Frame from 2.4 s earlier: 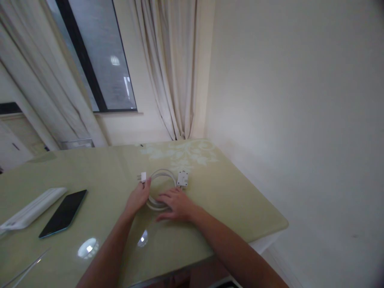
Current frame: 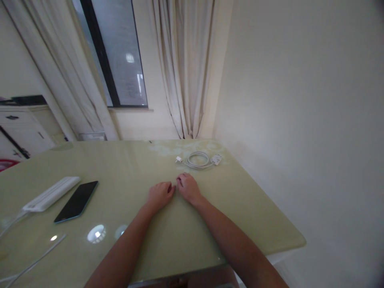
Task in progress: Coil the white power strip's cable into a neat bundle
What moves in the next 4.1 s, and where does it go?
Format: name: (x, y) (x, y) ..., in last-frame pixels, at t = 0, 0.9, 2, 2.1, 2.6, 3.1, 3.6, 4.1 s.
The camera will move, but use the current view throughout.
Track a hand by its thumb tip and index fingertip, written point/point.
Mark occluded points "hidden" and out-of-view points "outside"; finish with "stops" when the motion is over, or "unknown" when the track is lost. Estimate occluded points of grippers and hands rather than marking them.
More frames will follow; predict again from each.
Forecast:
small white power strip with grey cable: (216, 160) (203, 182) (204, 186) (204, 186) (206, 188) (205, 184) (201, 186) (193, 195)
left hand: (174, 186)/(170, 191) (167, 171)/(168, 175) (169, 173)/(172, 173) (169, 174)/(172, 173) (166, 171)/(165, 174) (168, 175)/(169, 173) (169, 172)/(170, 174) (150, 174)/(150, 174)
right hand: (179, 179)/(177, 179) (170, 180)/(172, 179) (164, 188)/(170, 184) (165, 186)/(171, 185) (177, 173)/(181, 180) (184, 170)/(184, 179) (168, 184)/(171, 189) (195, 163)/(193, 171)

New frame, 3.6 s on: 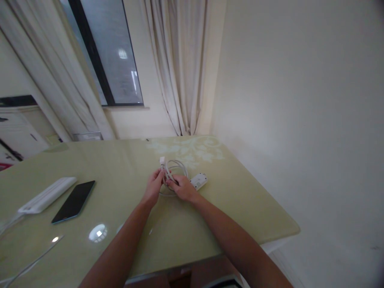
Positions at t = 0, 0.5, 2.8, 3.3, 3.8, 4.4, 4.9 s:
small white power strip with grey cable: (199, 181) (191, 191) (247, 183) (172, 141) (177, 146) (178, 146) (173, 146)
left hand: (166, 169)/(168, 171) (147, 172)/(148, 171) (143, 167)/(148, 167) (144, 168)/(147, 168) (146, 170)/(147, 167) (119, 173)/(123, 176) (135, 167)/(134, 162)
right hand: (166, 181)/(169, 186) (192, 159)/(190, 167) unknown

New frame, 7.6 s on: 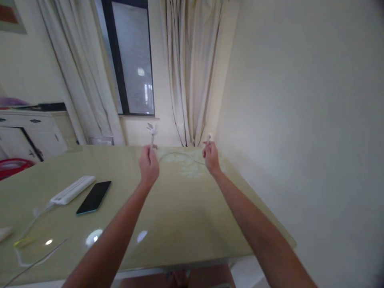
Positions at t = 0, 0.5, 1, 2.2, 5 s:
small white power strip with grey cable: (210, 138) (201, 169) (198, 173) (197, 191) (67, 121)
left hand: (154, 148)/(157, 147) (184, 183)/(182, 184) (178, 178)/(181, 180) (183, 190)/(180, 191) (110, 139)/(110, 134)
right hand: (208, 141)/(204, 144) (184, 183)/(177, 183) (183, 185)/(176, 191) (181, 186)/(180, 180) (267, 105)/(261, 107)

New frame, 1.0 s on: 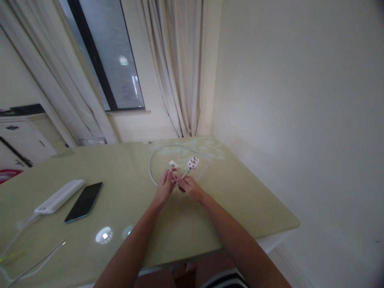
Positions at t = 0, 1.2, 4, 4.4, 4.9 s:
small white power strip with grey cable: (193, 162) (194, 182) outside (154, 154) (195, 160)
left hand: (172, 171)/(177, 172) (179, 182)/(175, 184) (86, 138)/(83, 131) (168, 167)/(168, 166) (182, 177)/(181, 173)
right hand: (177, 178)/(171, 185) (176, 178)/(174, 173) (263, 74)/(256, 77) (188, 157)/(184, 164) (180, 170)/(178, 176)

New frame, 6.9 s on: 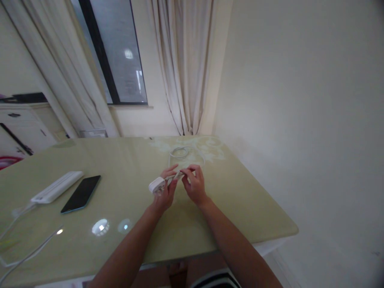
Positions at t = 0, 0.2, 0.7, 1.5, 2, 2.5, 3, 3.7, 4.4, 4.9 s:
small white power strip with grey cable: (178, 174) (182, 183) (177, 173) (209, 205) (215, 175) (185, 179) (187, 194) (177, 151) (198, 153) (171, 162)
left hand: (174, 179)/(177, 173) (171, 172)/(175, 172) (167, 166)/(174, 170) (66, 153)/(68, 159) (49, 120)/(65, 126) (171, 159)/(170, 155) (172, 171)/(175, 166) (174, 172)/(173, 178) (170, 178)/(173, 176) (183, 185)/(187, 177)
right hand: (185, 175)/(180, 170) (187, 173)/(183, 171) (179, 174)/(181, 170) (266, 215)/(272, 221) (257, 145)/(260, 151) (182, 163)/(181, 168) (176, 178)/(177, 182) (196, 164)/(185, 158) (196, 161)/(197, 157) (179, 172)/(176, 168)

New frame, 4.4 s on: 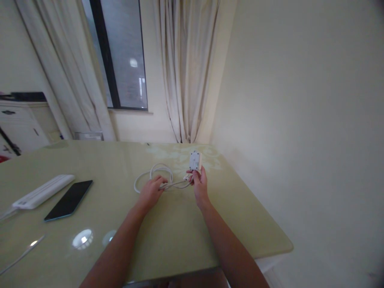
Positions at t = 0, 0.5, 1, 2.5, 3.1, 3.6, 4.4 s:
small white power strip with grey cable: (195, 162) (168, 169) (181, 161) (153, 184) (162, 182) (176, 186) (173, 180)
left hand: (165, 186)/(168, 184) (178, 193)/(182, 186) (160, 181)/(161, 181) (160, 183)/(155, 188) (160, 175)/(167, 176) (176, 185)/(178, 181) (174, 181)/(175, 178)
right hand: (192, 170)/(193, 165) (175, 180)/(172, 176) (183, 173)/(178, 178) (213, 165)/(213, 172) (213, 165)/(209, 172) (212, 165)/(212, 172) (210, 168)/(202, 178)

